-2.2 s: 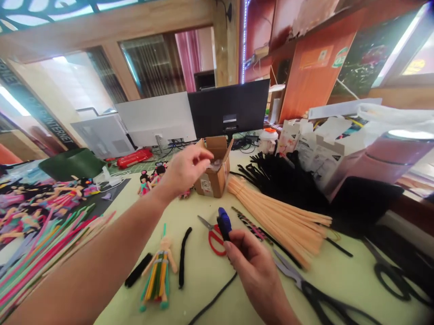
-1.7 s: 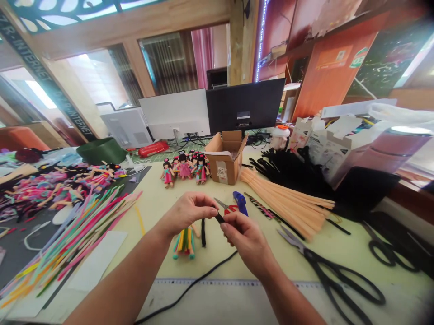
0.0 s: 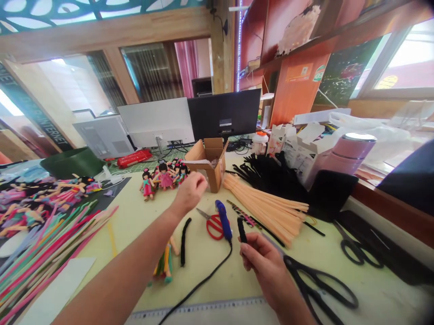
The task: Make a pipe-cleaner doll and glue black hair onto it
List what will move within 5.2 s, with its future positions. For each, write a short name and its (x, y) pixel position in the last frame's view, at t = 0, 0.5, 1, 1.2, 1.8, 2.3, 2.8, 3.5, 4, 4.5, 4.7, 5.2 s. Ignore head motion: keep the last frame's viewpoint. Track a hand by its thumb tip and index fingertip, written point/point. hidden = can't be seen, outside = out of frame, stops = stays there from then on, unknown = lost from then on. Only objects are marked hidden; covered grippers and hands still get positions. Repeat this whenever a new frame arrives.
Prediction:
short folded black pipe-cleaner hair piece: (242, 230) (240, 231) (239, 232) (238, 232) (201, 249) (183, 263) (183, 265) (182, 279) (173, 291) (175, 268) (176, 273) (178, 246)
left hand: (205, 180)/(206, 185) (204, 153)/(205, 153) (210, 148)/(209, 152) (217, 145)/(214, 148) (203, 238)/(202, 237) (185, 249)/(187, 245) (184, 249)/(187, 243) (185, 258)/(190, 256) (179, 260)/(183, 256) (172, 253)/(173, 263) (174, 257)/(173, 261) (165, 226)/(171, 230)

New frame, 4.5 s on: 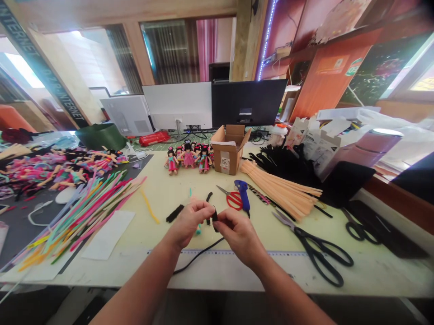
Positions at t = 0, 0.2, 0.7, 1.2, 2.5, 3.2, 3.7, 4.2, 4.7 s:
short folded black pipe-cleaner hair piece: (215, 219) (215, 223) (208, 210) (210, 212) (211, 185) (209, 187) stops
pipe-cleaner doll with green and yellow skirt: (199, 227) (199, 227) (199, 227) (191, 214) (206, 203) (208, 204) (207, 205) stops
left hand: (214, 207)/(212, 216) (215, 211)/(211, 216) (200, 192)/(203, 196) (192, 191)/(191, 195) (210, 190)/(212, 186) (206, 190)/(212, 186) (206, 190)/(212, 188) (208, 190)/(212, 190) (208, 190)/(211, 194)
right hand: (216, 223)/(218, 227) (215, 223)/(218, 226) (212, 199)/(210, 201) (210, 210)/(211, 211) (213, 189)/(214, 189) (210, 191)/(211, 192) (210, 192)/(211, 193) (208, 193)/(209, 194) (208, 194)/(208, 196)

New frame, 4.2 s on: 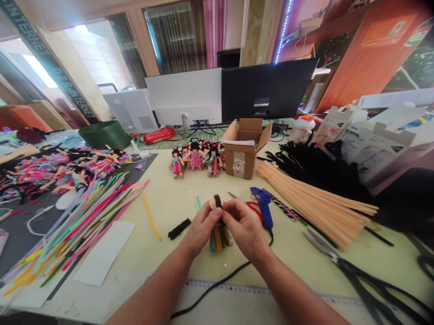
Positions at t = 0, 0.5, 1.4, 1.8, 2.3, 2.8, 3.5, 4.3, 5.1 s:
short folded black pipe-cleaner hair piece: (218, 203) (217, 204) (223, 209) (224, 211) (224, 212) (222, 215) (224, 216) stops
pipe-cleaner doll with green and yellow skirt: (218, 226) (215, 226) (218, 230) (216, 230) (216, 230) (214, 235) (221, 241) (223, 243) (222, 245)
left hand: (220, 207)/(225, 204) (220, 206)/(224, 210) (226, 214)/(227, 217) (225, 220)/(227, 219) (225, 222)/(227, 221) (226, 229)/(230, 221) (232, 228)/(233, 222) (231, 226)/(233, 224) (231, 226)/(234, 226)

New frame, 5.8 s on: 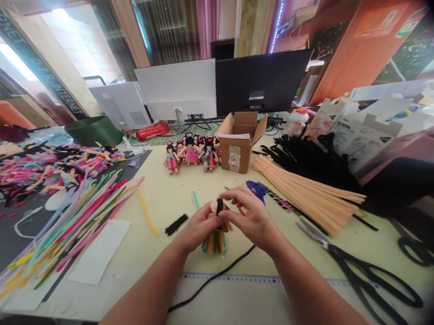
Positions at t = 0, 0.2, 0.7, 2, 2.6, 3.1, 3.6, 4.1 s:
pipe-cleaner doll with green and yellow skirt: (216, 229) (215, 228) (211, 224) (212, 234) (214, 234) (216, 238) stops
left hand: (227, 215)/(228, 216) (226, 217)/(226, 214) (225, 219)/(225, 216) (228, 222)/(226, 218) (229, 221)/(228, 218) (227, 234)/(228, 221) (227, 233)/(229, 221) (224, 237)/(230, 223)
right hand: (224, 210)/(221, 199) (226, 208)/(222, 196) (221, 214)/(217, 204) (222, 212)/(217, 209) stops

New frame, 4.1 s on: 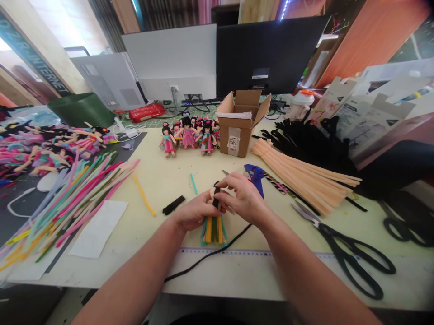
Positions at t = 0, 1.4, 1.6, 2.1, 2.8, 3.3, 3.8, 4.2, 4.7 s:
short folded black pipe-cleaner hair piece: (216, 195) (204, 184) (188, 167) (184, 158) (210, 175) (211, 176) stops
pipe-cleaner doll with green and yellow skirt: (214, 218) (211, 204) (200, 192) (185, 181) (202, 196) (200, 188) (200, 181) stops
blue hot glue gun: (256, 176) (256, 176) (256, 176) (260, 168) (250, 169) (249, 174) (244, 178) stops
left hand: (220, 216)/(227, 203) (211, 188)/(212, 185) (194, 171)/(196, 169) (185, 159)/(190, 168) (213, 188)/(214, 178) (211, 188)/(211, 176) (209, 188)/(208, 177) stops
right hand: (218, 193)/(217, 190) (262, 159)/(264, 152) (255, 173)/(261, 165) (249, 176)/(250, 172) (240, 179)/(237, 177) (237, 185)/(240, 185) (233, 190)/(236, 188) stops

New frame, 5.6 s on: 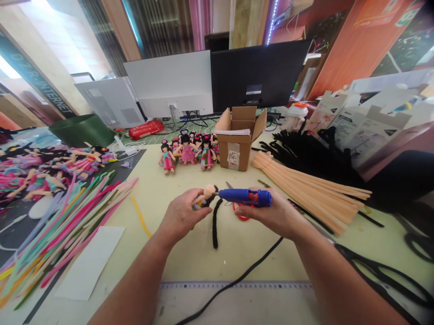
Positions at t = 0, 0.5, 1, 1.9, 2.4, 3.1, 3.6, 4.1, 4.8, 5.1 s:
right hand: (233, 209)/(240, 211) (238, 207)/(238, 202) (239, 206)/(239, 202) (240, 204)/(240, 198) (240, 204)/(237, 196) (239, 206)/(237, 198) (237, 206)/(236, 202) (235, 210)/(240, 211) (235, 204)/(241, 206) (235, 203)/(242, 206)

